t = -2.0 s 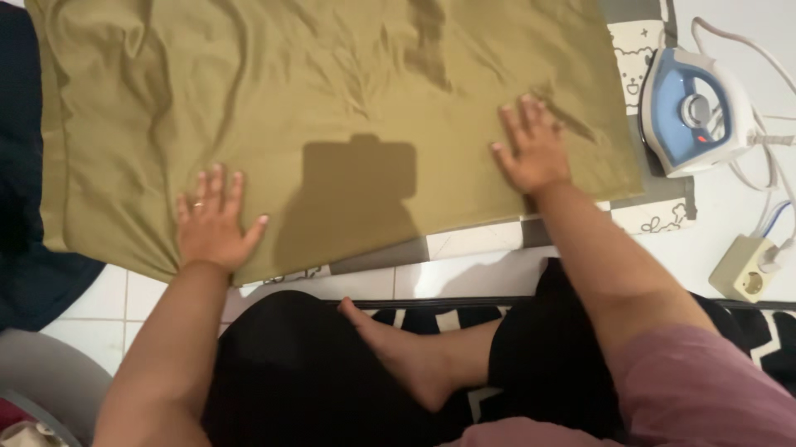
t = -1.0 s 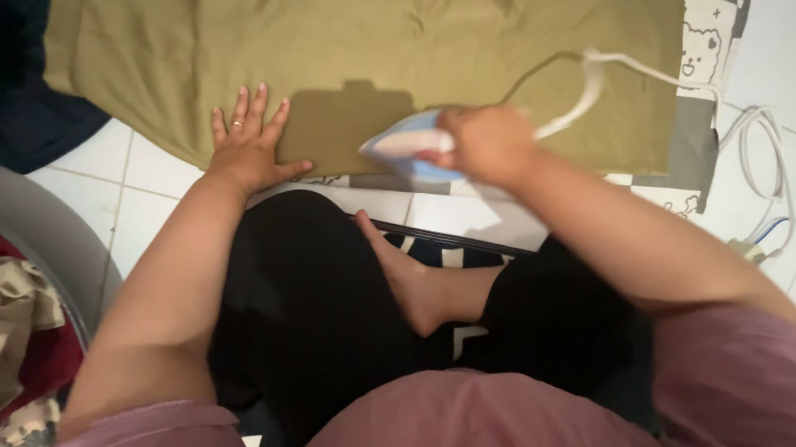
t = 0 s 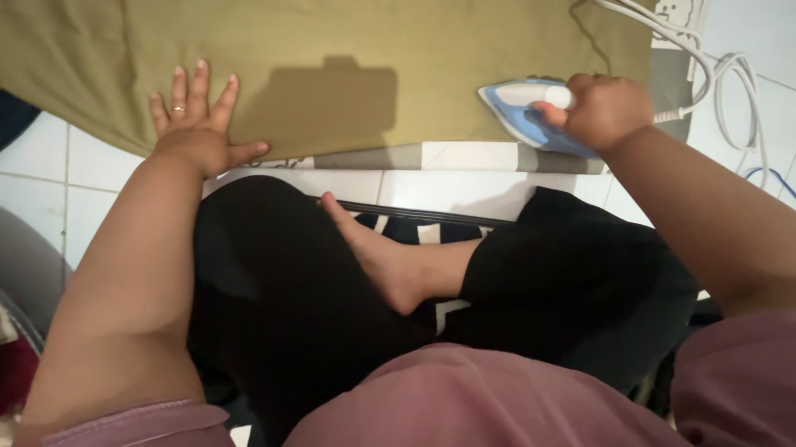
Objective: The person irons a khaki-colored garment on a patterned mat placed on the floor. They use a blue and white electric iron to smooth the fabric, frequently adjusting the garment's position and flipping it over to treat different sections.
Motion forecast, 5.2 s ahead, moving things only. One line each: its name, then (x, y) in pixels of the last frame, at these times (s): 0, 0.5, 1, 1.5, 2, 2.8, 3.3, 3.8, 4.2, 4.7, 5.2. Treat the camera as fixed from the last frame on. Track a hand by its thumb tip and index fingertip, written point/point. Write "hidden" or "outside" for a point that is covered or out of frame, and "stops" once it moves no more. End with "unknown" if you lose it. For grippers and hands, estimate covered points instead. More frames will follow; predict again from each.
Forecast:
blue and white electric iron: (537, 112) (612, 112) (663, 111) (564, 104) (538, 119) (687, 85) (593, 110) (673, 92) (393, 26) outside (345, 22)
left hand: (266, 152)/(234, 78) (265, 152)/(231, 78) (286, 145)/(249, 85) (430, 194)/(428, 196) (358, 150)/(279, 89) (355, 148)/(273, 88) (338, 145)/(259, 85) (334, 139)/(247, 74) (342, 132)/(258, 39) stops
right hand: (535, 111)/(577, 101) (615, 100)/(655, 106) (673, 83)/(710, 83) (547, 93)/(582, 55) (510, 99)/(538, 84) (660, 63)/(700, 53) (561, 114)/(592, 99) (647, 68)/(686, 65) (390, 49)/(417, 20) outside (366, 55)/(394, 23)

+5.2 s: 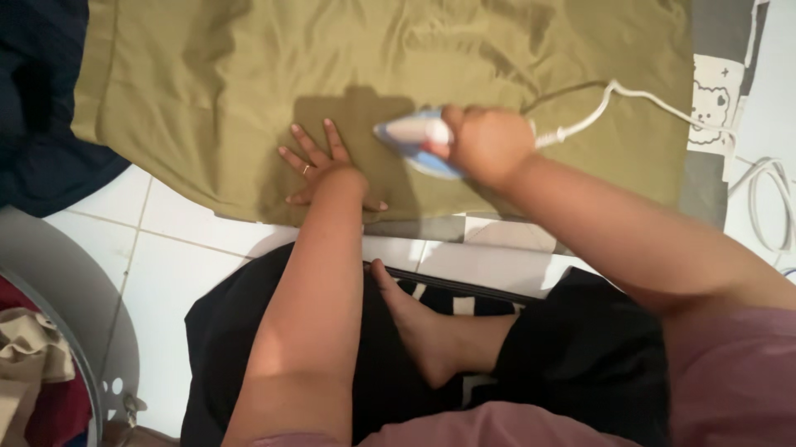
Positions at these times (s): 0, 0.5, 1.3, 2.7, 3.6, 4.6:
blue and white electric iron: (425, 140) (442, 138) (444, 178) (549, 70) (518, 215) (501, 146)
left hand: (389, 210)/(325, 119) (382, 215)/(326, 122) (379, 216)/(326, 121) (374, 203)/(331, 121) (404, 138)/(401, 105) (385, 127)/(371, 90)
right hand: (425, 146)/(453, 120) (436, 135)/(463, 105) (439, 174)/(466, 145) (530, 59)/(566, 47) (517, 227)/(536, 205) (510, 133)/(543, 114)

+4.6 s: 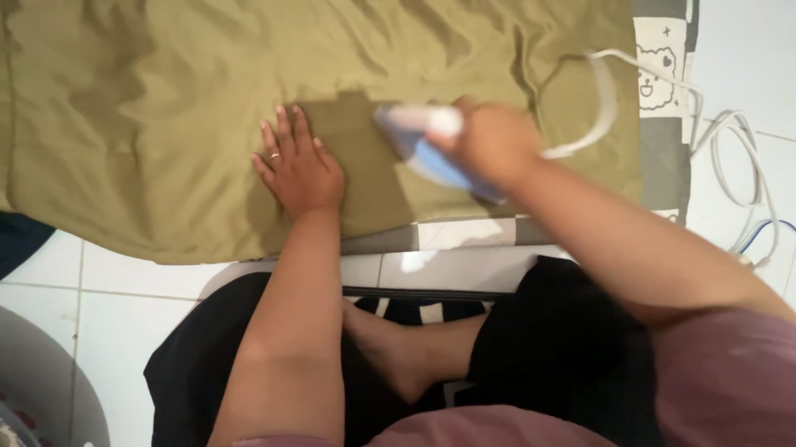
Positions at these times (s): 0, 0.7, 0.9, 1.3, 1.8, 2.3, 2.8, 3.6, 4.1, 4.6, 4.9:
blue and white electric iron: (435, 147) (634, 92) (598, 98) (499, 122) (657, 89) (465, 170) (638, 146) (570, 181) (633, 147) (565, 111) (646, 88)
right hand: (441, 132)/(473, 107) (627, 66)/(671, 68) (587, 80)/(627, 74) (491, 115)/(528, 101) (657, 58)/(700, 68) (479, 176)/(512, 154) (636, 124)/(678, 132) (565, 170)/(601, 168) (627, 126)/(670, 123) (559, 96)/(601, 87) (650, 54)/(691, 63)

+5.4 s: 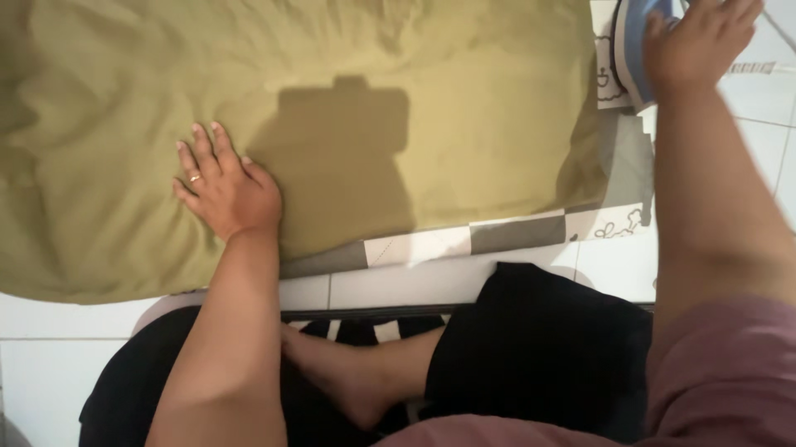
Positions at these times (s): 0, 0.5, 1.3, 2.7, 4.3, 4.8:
khaki satin skirt: (286, 109) (247, 116) (276, 137) (342, 211) (310, 113) (280, 134)
blue and white electric iron: (647, 43) (696, 69) (696, 69) (696, 69) (696, 69) (660, 59)
left hand: (248, 162)/(215, 122) (257, 272)/(273, 216) (245, 261)/(247, 252) outside (27, 241)/outside outside
right hand: (657, 29)/(704, 0) (584, 173)/(599, 138) (590, 193)/(597, 189) outside (585, 165)/(607, 167) (694, 47)/(715, 24)

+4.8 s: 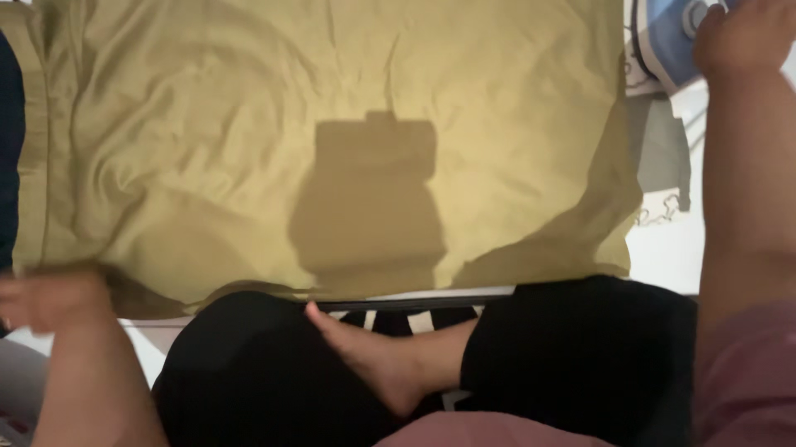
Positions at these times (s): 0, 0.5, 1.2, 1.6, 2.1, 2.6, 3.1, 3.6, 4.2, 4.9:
blue and white electric iron: (682, 31) (575, 47) (281, 229) (280, 199) (468, 184) (592, 174) (633, 155) (640, 135) (249, 119) (209, 93)
left hand: (58, 256)/(5, 268) (253, 179)/(235, 142) (225, 180)/(215, 145) (232, 175)/(209, 140) (230, 177)/(209, 141) (227, 177)/(208, 142) (226, 176)/(205, 141) (226, 176)/(203, 139) (283, 209)/(199, 141) (286, 208)/(197, 143)
right hand: (723, 22)/outside (560, 37)/outside (315, 207)/(332, 173) (305, 167)/(333, 145) (492, 153)/(526, 134) (603, 143)/(649, 140) (640, 120)/(692, 122) (644, 93)/(689, 102) (264, 98)/(298, 67) (222, 74)/(251, 39)

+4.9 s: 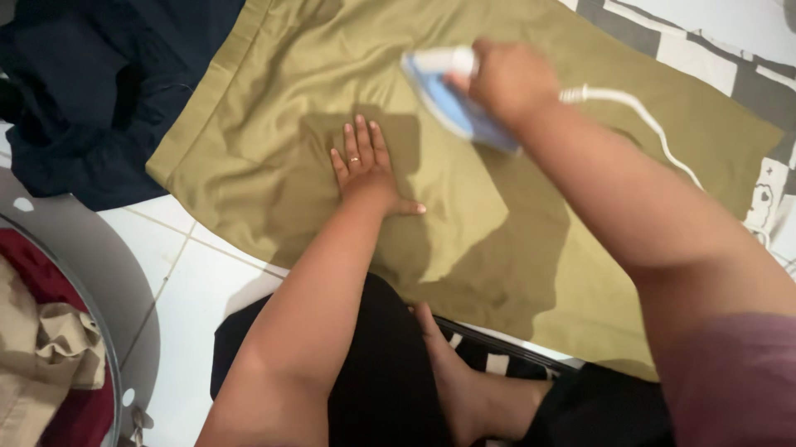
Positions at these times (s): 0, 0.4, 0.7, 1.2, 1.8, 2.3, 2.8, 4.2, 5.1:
blue and white electric iron: (454, 97) (483, 38) (517, 175) (554, 43) (563, 74) (549, 64) hidden (553, 230) (578, 199)
left hand: (422, 215)/(370, 123) (422, 215)/(371, 121) (421, 215)/(372, 121) (422, 213)/(373, 119) (424, 214)/(374, 120) (425, 214)/(375, 118) (425, 213)/(375, 118) (429, 206)/(386, 122) (493, 216)/(484, 173)
right hand: (445, 80)/(480, 63) (468, 22)/(507, 21) (511, 161)/(550, 152) outside/(570, 2) (563, 39)/(603, 37) (541, 42)/(577, 28) unknown

